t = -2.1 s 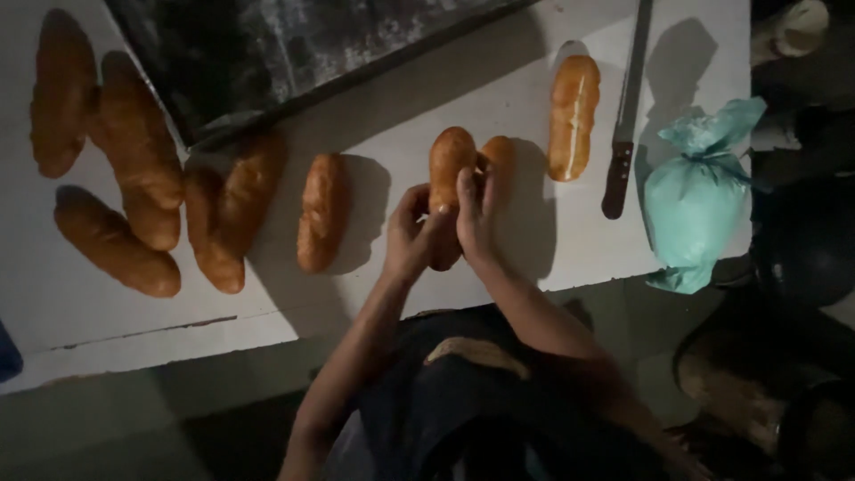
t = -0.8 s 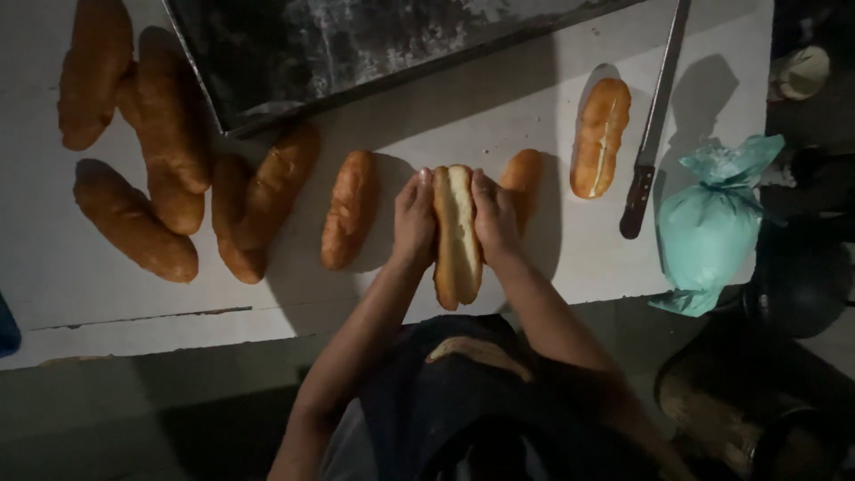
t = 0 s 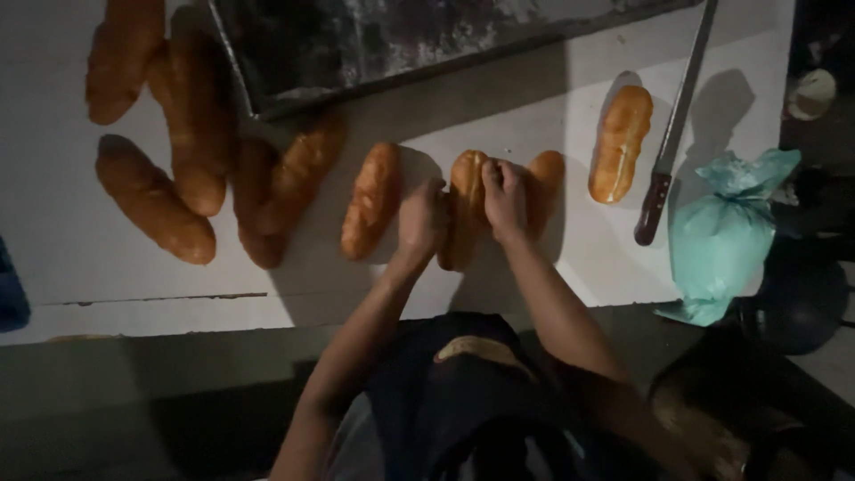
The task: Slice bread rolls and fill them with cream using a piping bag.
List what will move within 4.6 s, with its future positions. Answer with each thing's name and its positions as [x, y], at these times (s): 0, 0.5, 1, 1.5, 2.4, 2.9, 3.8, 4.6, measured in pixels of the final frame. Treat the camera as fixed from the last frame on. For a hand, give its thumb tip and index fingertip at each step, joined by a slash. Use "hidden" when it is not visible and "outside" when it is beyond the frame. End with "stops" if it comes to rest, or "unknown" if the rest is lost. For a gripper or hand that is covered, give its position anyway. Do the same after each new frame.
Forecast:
golden bread roll: [465, 210] [470, 186] stops
golden bread roll: [370, 200] [389, 193] [400, 188] [441, 209] [401, 227] [428, 205] [423, 192] [423, 192]
golden bread roll: [302, 172] [302, 172] [302, 172] [302, 172] [302, 172] [314, 134] [321, 189] [328, 209]
left hand: [447, 200]/[442, 181] [385, 197]/[370, 189] [396, 175]/[385, 171] [403, 183]/[425, 189] [370, 186]/[396, 179] [355, 179]/[360, 158] [331, 156]/[346, 163] [330, 157]/[354, 166]
right hand: [487, 162]/[485, 162] [418, 188]/[425, 171] [427, 169]/[427, 155] [459, 178]/[460, 157] [428, 183]/[409, 179] [454, 190]/[457, 180] [380, 160]/[375, 151] [370, 151]/[362, 151]

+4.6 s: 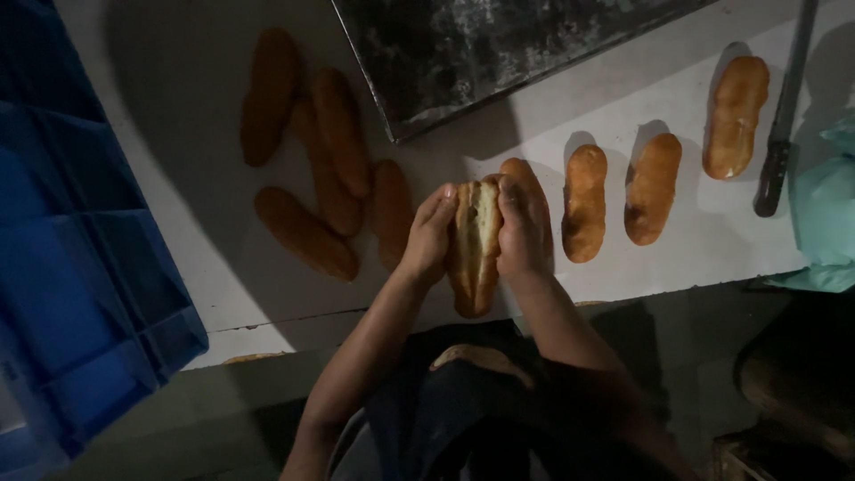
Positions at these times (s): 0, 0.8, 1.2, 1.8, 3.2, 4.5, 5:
golden bread roll: [474, 247] [476, 197] [471, 193] [462, 192] stops
golden bread roll: [391, 214] [391, 214] [391, 214] [405, 211] [406, 237] [346, 291] [346, 291]
golden bread roll: [329, 175] [329, 175] [329, 175] [329, 175] [329, 175] [369, 187] [388, 196]
left hand: [449, 191]/[470, 196] [442, 196]/[465, 208] [443, 202]/[458, 212] [407, 217]/[390, 201] [405, 221]/[423, 228] [385, 194]/[362, 181] [365, 212]/[386, 198]
right hand: [507, 187]/[490, 186] [510, 185]/[492, 182] [507, 181]/[500, 177] [444, 210]/[457, 183] [461, 175]/[456, 157] [399, 212]/[406, 185] [414, 193]/[419, 171]

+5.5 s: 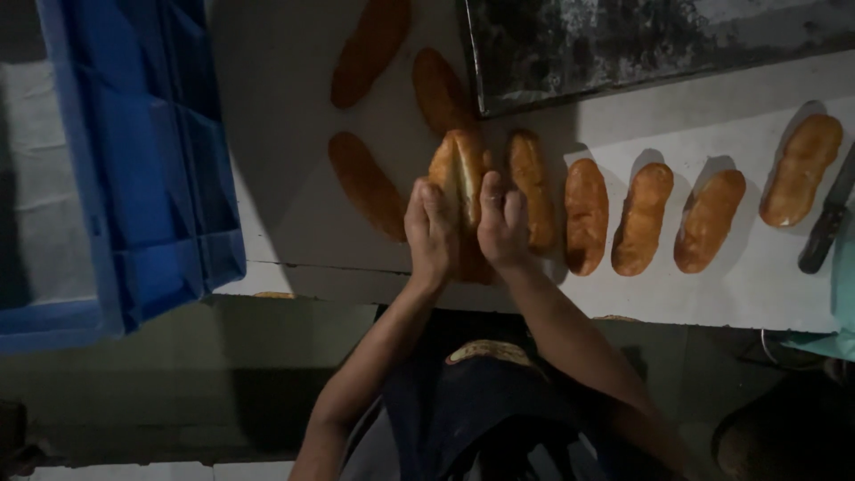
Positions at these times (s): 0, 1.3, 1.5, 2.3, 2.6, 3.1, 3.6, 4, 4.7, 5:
golden bread roll: [458, 194] [493, 193] [469, 171] [379, 145] stops
golden bread roll: [367, 186] [367, 186] [367, 186] [368, 188] [384, 183] [427, 194] [443, 221] [432, 237] [424, 240] [373, 212]
left hand: [430, 188]/[448, 198] [466, 215]/[463, 217] [447, 204]/[452, 214] [390, 190]/[360, 176] [397, 181]/[333, 165] [424, 206]/[397, 174] [412, 205]/[416, 176] [407, 183]/[424, 174] [399, 181]/[410, 179] [353, 177]/[342, 161]
right hand: [486, 182]/[484, 176] [545, 130]/[526, 125] [517, 181]/[507, 178] [472, 210]/[475, 189] [466, 214]/[454, 189] [439, 212]/[451, 184] [479, 188]/[474, 198] [446, 197]/[440, 158] [429, 185]/[423, 158] [445, 117]/[449, 69]

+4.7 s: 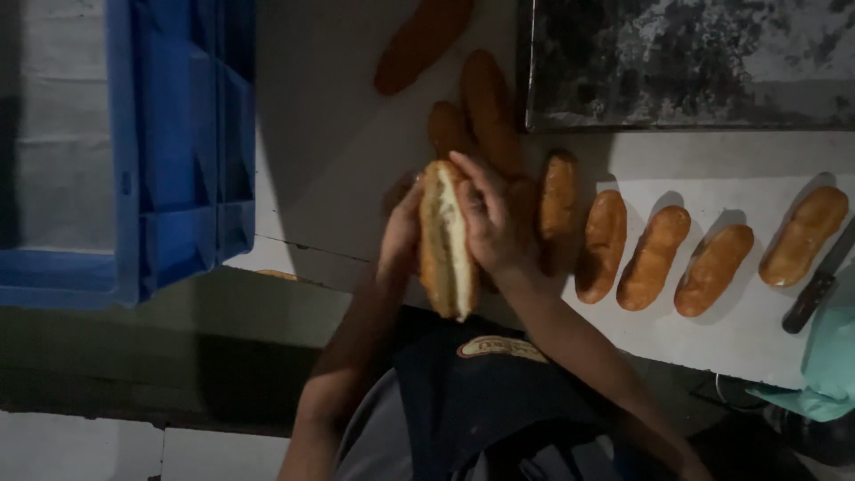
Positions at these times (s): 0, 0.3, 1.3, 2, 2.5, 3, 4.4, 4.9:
golden bread roll: [492, 114] [488, 102] [479, 158] [474, 196] [475, 215] [482, 217] [536, 228] [521, 229]
golden bread roll: [448, 240] [389, 204] [372, 202] stops
long bread knife with wooden handle: [826, 274] [826, 274] [826, 274] [826, 274] [826, 274] [826, 274] [582, 100] [546, 103]
left hand: [429, 178]/[437, 177] [374, 165]/[365, 147] [454, 146]/[448, 133] [437, 145]/[457, 143] [455, 153]/[467, 169] [461, 159]/[482, 162] [543, 223]/[537, 172] [527, 226]/[525, 173]
right hand: [463, 186]/[458, 158] [483, 121]/[497, 75] [470, 157]/[513, 86] [482, 172]/[488, 132] [483, 165]/[480, 160] [504, 158]/[494, 161] [592, 269]/[620, 223] [557, 265]/[584, 215]

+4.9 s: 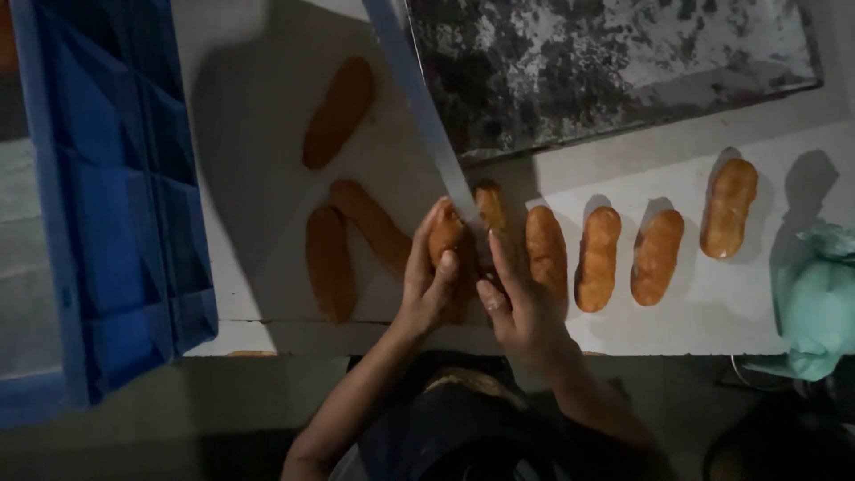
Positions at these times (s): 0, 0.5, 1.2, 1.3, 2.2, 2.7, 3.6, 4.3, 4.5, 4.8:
golden bread roll: [450, 257] [442, 258] [365, 217] [372, 220] [442, 231] [410, 238] [389, 171] stops
golden bread roll: [338, 112] [338, 112] [338, 112] [338, 112] [338, 112] [338, 112] [323, 85] [400, 176] [403, 204] [409, 182]
long bread knife with wooden handle: [438, 144] [435, 190] [561, 296] [685, 193] [678, 247] stops
left hand: [449, 254]/[442, 206] [435, 244]/[424, 200] [320, 206]/[330, 197] [340, 198]/[355, 192] [440, 226]/[425, 205] [383, 211]/[381, 187] [353, 119]/[317, 82] [402, 214]/[377, 180] [333, 207]/[363, 177] [394, 216]/[397, 188]
right hand: [484, 284]/[493, 234] [488, 334]/[492, 289] [572, 352]/[573, 332] [622, 306]/[643, 282] [637, 276]/[634, 257] [422, 201]/[417, 171] [421, 180]/[420, 158] [421, 171]/[438, 181] [423, 197]/[432, 169] [479, 208]/[482, 164]

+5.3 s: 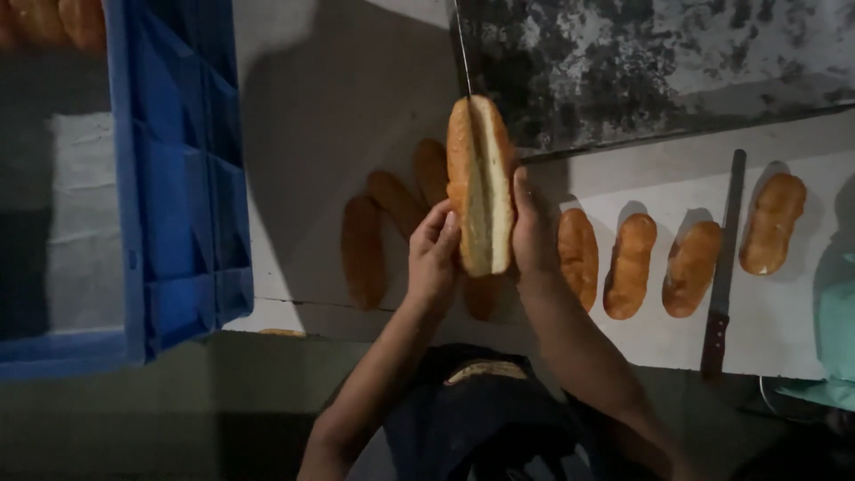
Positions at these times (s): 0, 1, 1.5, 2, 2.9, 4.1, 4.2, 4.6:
golden bread roll: [481, 186] [534, 236] [688, 324] [784, 357] [805, 365] [778, 349] [805, 355] [810, 361]
mint green piping bag: [831, 341] [831, 341] [831, 341] [831, 341] [831, 341] outside outside outside
left hand: [452, 216]/[466, 200] [519, 225]/[533, 217] [684, 306]/[690, 298] [758, 347]/[761, 315] [813, 350]/[795, 318] [776, 335]/[769, 319] [800, 340]/[798, 322] [800, 349]/[796, 318]
right hand: [525, 175]/[496, 178] [546, 238]/[563, 218] [836, 425]/[847, 414] [805, 367]/[825, 345] [831, 427]/outside outside outside outside

